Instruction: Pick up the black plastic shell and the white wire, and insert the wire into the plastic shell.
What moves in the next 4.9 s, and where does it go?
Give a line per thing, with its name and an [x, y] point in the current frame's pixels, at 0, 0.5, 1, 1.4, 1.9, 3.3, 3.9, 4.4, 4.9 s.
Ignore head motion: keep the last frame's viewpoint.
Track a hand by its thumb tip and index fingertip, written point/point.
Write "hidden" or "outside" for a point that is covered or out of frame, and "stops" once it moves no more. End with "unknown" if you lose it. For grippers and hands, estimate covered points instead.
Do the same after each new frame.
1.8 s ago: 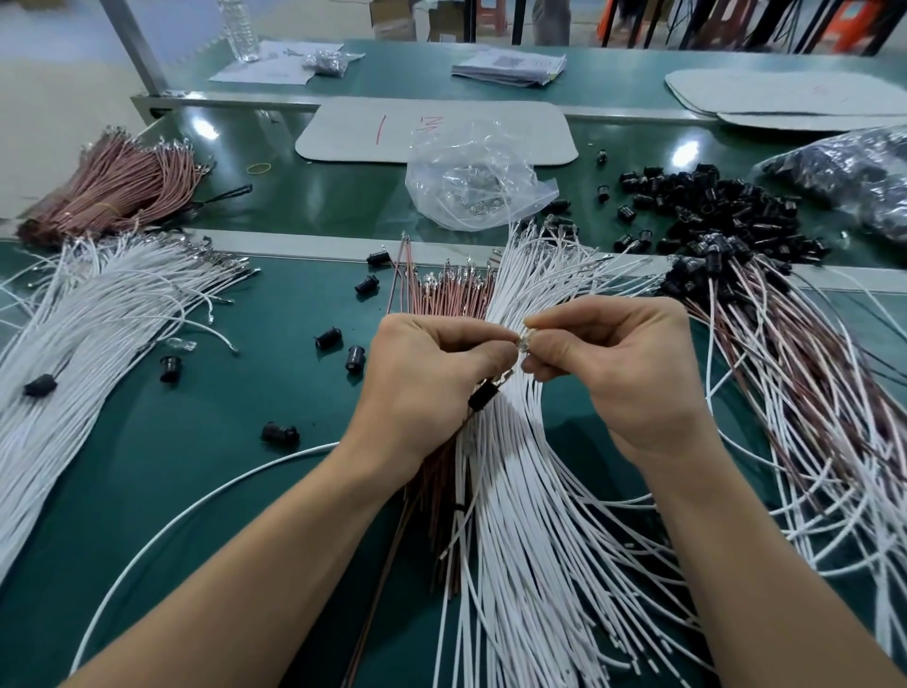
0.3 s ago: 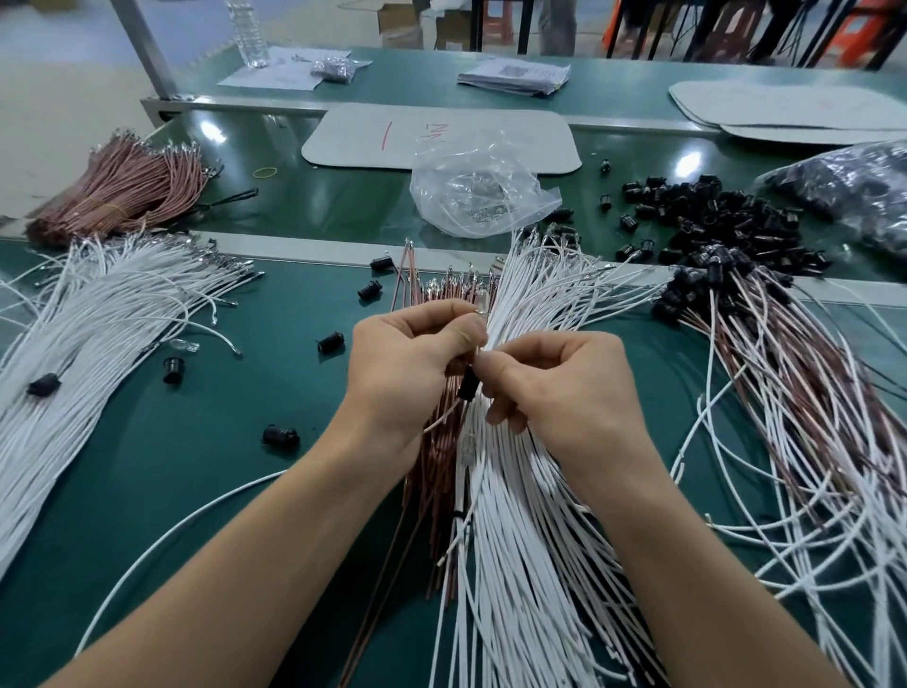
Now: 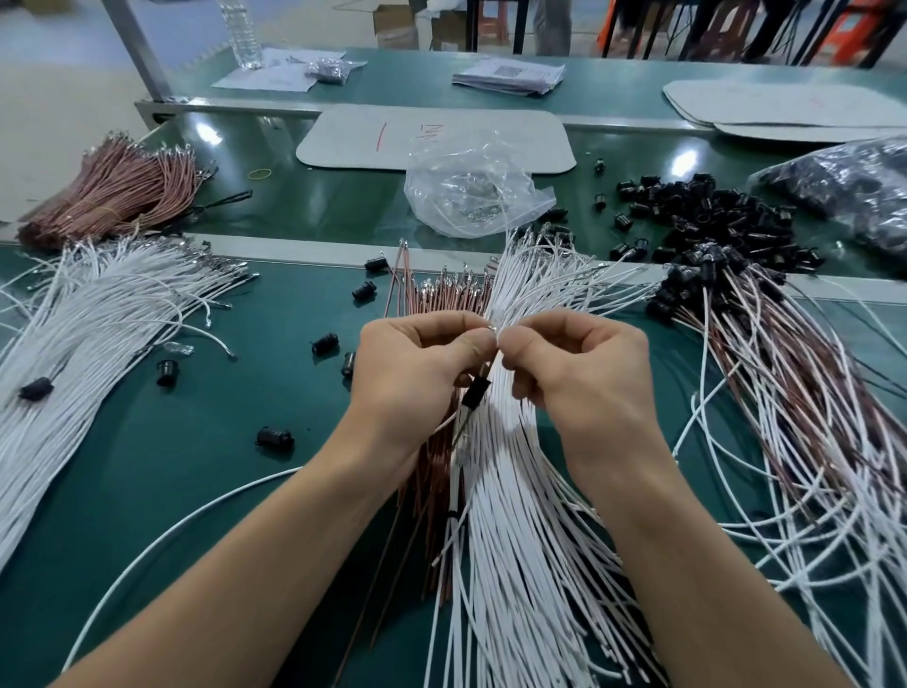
black plastic shell with white and brown wires: [476, 392] [479, 400] [473, 402] [468, 402] [470, 413] [471, 391] [488, 363] [498, 351] [506, 356]
left hand: [493, 339]/[495, 336] [506, 349]/[501, 339] [495, 354]/[497, 345] [492, 356]/[497, 347] [500, 368]/[506, 361] [497, 368]/[501, 340] [463, 372]/[483, 362] [482, 362]/[495, 374] [488, 363]/[514, 373]
right hand: [496, 338]/[503, 346] [496, 349]/[504, 349] [497, 355]/[501, 356] [503, 354]/[499, 343] [508, 370]/[508, 366] [518, 359]/[523, 339] [539, 341]/[551, 321] [531, 351]/[540, 329] [513, 366]/[518, 347]

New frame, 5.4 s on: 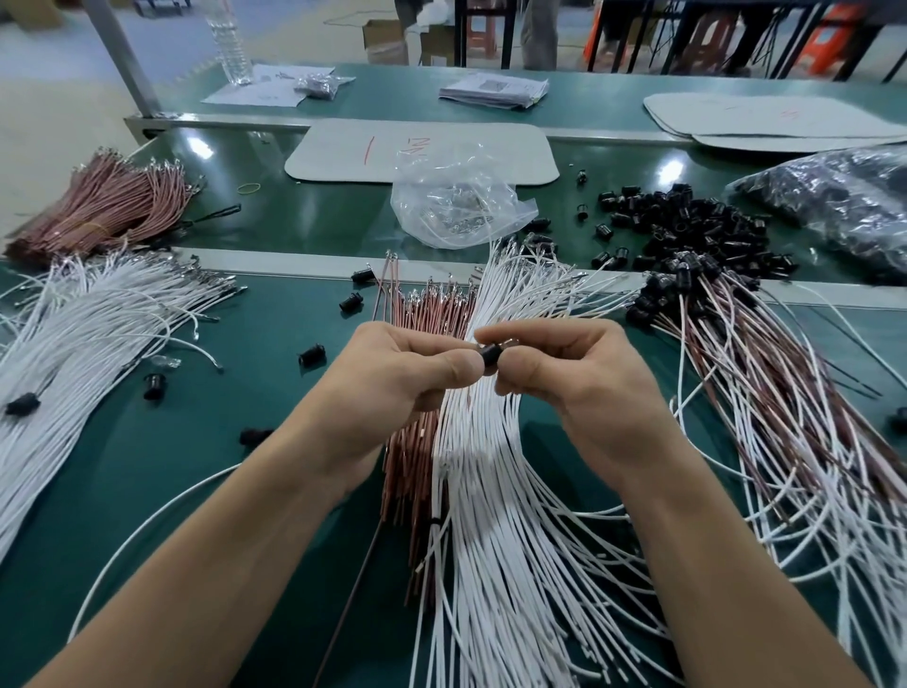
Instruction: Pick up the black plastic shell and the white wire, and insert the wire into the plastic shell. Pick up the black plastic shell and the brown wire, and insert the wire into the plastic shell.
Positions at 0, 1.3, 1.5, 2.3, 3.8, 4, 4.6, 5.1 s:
white wire: hidden hidden hidden hidden hidden hidden [584, 310] [643, 283]
left hand: [481, 367]/[492, 369] [497, 361]/[487, 363] [499, 362]/[486, 371] [482, 352]/[493, 351] [464, 358]/[471, 336] [469, 359]/[486, 340] [507, 392]/[534, 381] [486, 346]/[498, 325]
right hand: [497, 359]/[484, 335] [516, 349]/[498, 339] [518, 353]/[502, 342] [476, 373]/[475, 349] [490, 382]/[531, 404] [492, 391]/[516, 409] [588, 246]/[602, 232] [627, 280]/[620, 281]

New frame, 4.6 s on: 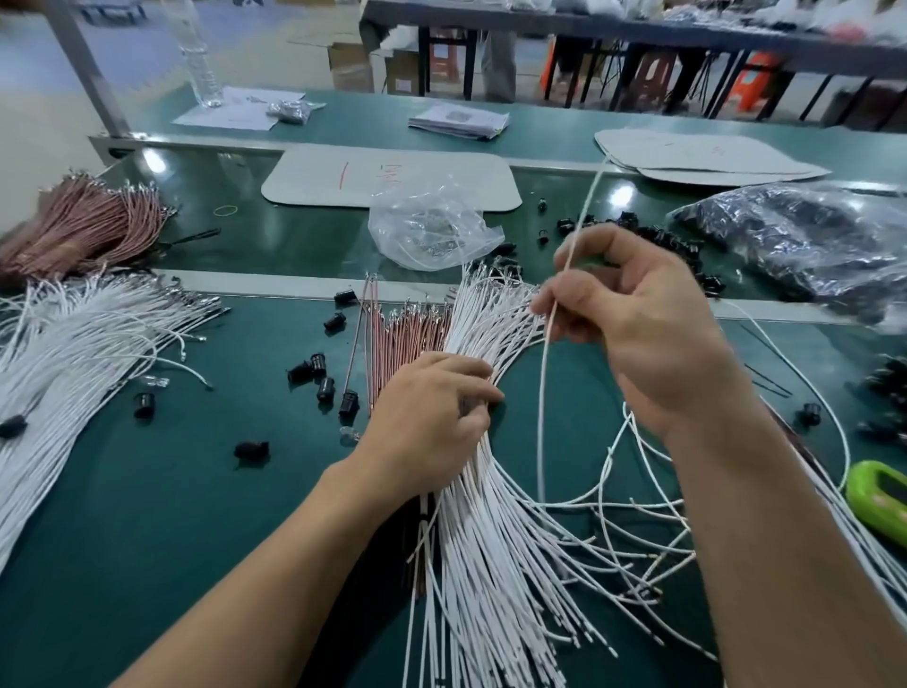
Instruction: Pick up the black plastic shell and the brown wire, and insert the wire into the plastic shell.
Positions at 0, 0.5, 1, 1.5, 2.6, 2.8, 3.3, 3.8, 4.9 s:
black plastic shell: [317, 365] [317, 365] hidden hidden [428, 355] [440, 360] [444, 362] [449, 364] [465, 364]
white wire: [548, 326] [596, 302] [561, 291] [567, 300] [556, 316] [564, 314] stops
left hand: [484, 398]/[507, 388] [465, 358]/[476, 339] [444, 347]/[448, 338] [416, 324]/[417, 316] [415, 355]/[443, 346] [439, 377]/[447, 350] [444, 383]/[454, 345] [450, 382]/[458, 347] [459, 352]/[465, 340]
right hand: [550, 273]/[561, 264] [583, 299]/[577, 301] [516, 324]/[514, 331] [508, 322]/[502, 334] [500, 335]/[505, 330] [511, 331]/[516, 327] [509, 338]/[517, 332] [513, 337]/[522, 331] [496, 350]/[504, 342]

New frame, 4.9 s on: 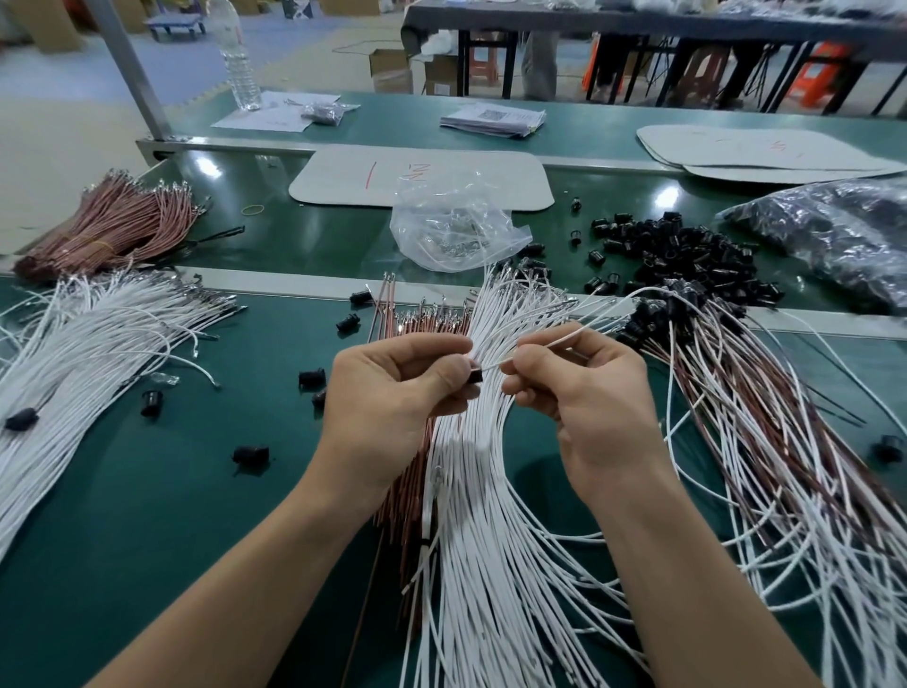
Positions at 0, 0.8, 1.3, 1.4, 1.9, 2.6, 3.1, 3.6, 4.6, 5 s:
black plastic shell: [472, 374] [496, 361] [539, 349] [531, 363] [560, 343] [403, 309] [377, 295] [399, 309] [469, 371] [466, 375]
white wire: [588, 325] [555, 332] [497, 364] [484, 373] [451, 369] [252, 461] [231, 466] [238, 465] [282, 456] [280, 459]
brown wire: hidden hidden hidden hidden hidden hidden hidden [491, 332] [610, 343] [599, 347]
left hand: [468, 360]/[475, 347] [462, 391]/[494, 344] [414, 385]/[458, 351] [404, 383]/[450, 350] [294, 346]/[312, 329] [406, 324]/[405, 309] [377, 309]/[379, 303] [399, 319]/[397, 312] [475, 387]/[477, 360] [467, 386]/[474, 360]
right hand: [511, 359]/[520, 351] [504, 357]/[506, 357] [561, 326]/[547, 330] [532, 328]/[521, 335] [558, 317]/[565, 332] [457, 369]/[483, 406] [392, 438]/[421, 447] [487, 376]/[489, 377] [496, 359]/[500, 376] [501, 369]/[508, 362]

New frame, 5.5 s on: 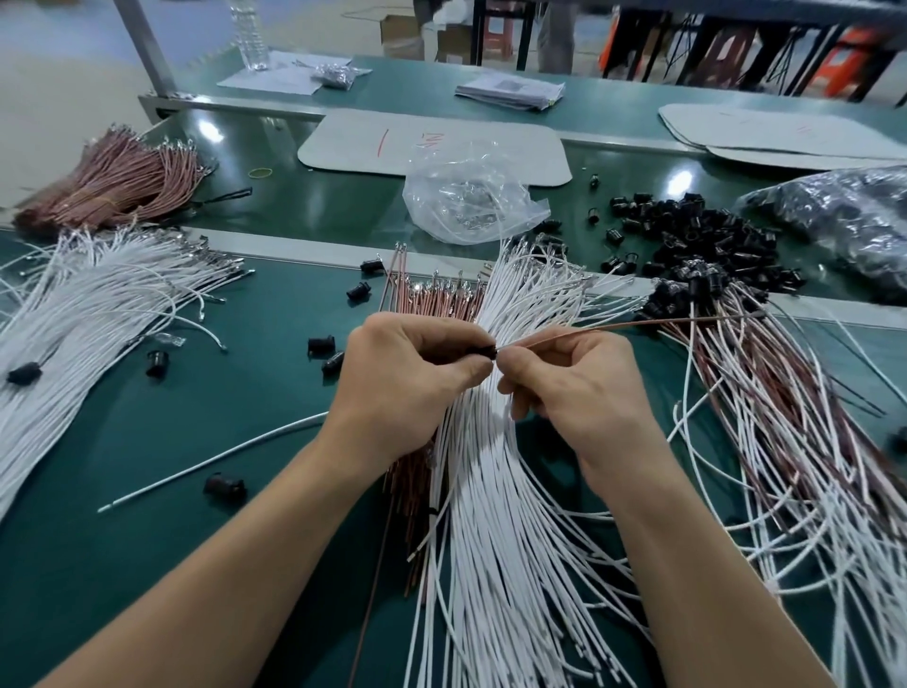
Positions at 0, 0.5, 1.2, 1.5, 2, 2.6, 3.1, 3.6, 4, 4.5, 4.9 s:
black plastic shell: [485, 352] [482, 348] [479, 312] [523, 308] [509, 302] [625, 294] [506, 368] [534, 403] [536, 410] hidden hidden
white wire: [291, 427] [296, 429] [445, 456] [474, 421] [460, 442] [607, 443] [594, 457] [570, 470] [573, 480] [592, 521] [589, 525]
brown wire: [624, 325] [601, 324] [494, 331] [521, 281] [503, 276] [627, 392] [544, 405] [556, 443] [559, 452] [484, 350] [491, 343]
left hand: [487, 362]/[494, 335] [489, 357]/[496, 333] [462, 307]/[460, 309] [517, 362]/[510, 350] [512, 368]/[507, 365] [578, 448]/[574, 454] [472, 319]/[483, 312] [488, 341]/[492, 355] [465, 333]/[479, 327] [481, 355]/[479, 327] [475, 340]/[479, 327]
right hand: [496, 358]/[501, 367] [499, 354]/[502, 357] [482, 342]/[477, 378] [514, 333]/[497, 366] [502, 332]/[481, 341] [625, 294]/[598, 308] [504, 361]/[487, 399] [500, 349]/[484, 367] [504, 349]/[485, 375] [488, 354]/[477, 397] [495, 349]/[484, 388]

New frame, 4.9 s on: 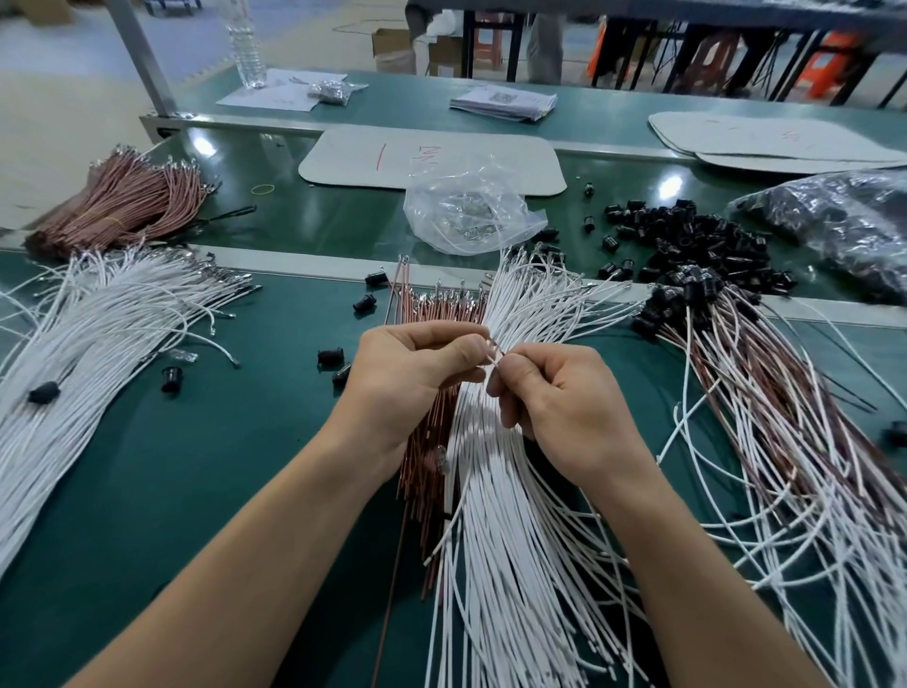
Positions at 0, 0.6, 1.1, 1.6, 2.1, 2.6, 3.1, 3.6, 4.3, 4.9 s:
black plastic shell: hidden hidden [513, 423] [472, 392] [531, 458] [539, 468] stops
white wire: [598, 525] [598, 532] [549, 485] [449, 357] [565, 511] [571, 515] [575, 513] stops
brown wire: [497, 352] [493, 357] [535, 464] [445, 358] [551, 497] [562, 515] [568, 515] stops
small clear bulb: [439, 457] [439, 457] [439, 457] [473, 391] [507, 325] [501, 343] [507, 347] [513, 348] [514, 350] [511, 355]
left hand: [482, 349]/[486, 337] [484, 350]/[485, 344] [456, 328]/[461, 327] [422, 314]/[424, 315] [487, 347]/[496, 354] [500, 358]/[497, 343] [515, 362]/[496, 344] [513, 372]/[514, 359] [507, 368]/[513, 358] [508, 364]/[504, 365]
right hand: [502, 357]/[493, 395] [494, 359]/[484, 398] [498, 354]/[504, 364] [423, 459]/[425, 443] [497, 327]/[510, 316] [501, 342]/[514, 336] [508, 341]/[521, 333] [508, 349]/[521, 343] [507, 354]/[520, 347] [505, 360]/[514, 350]

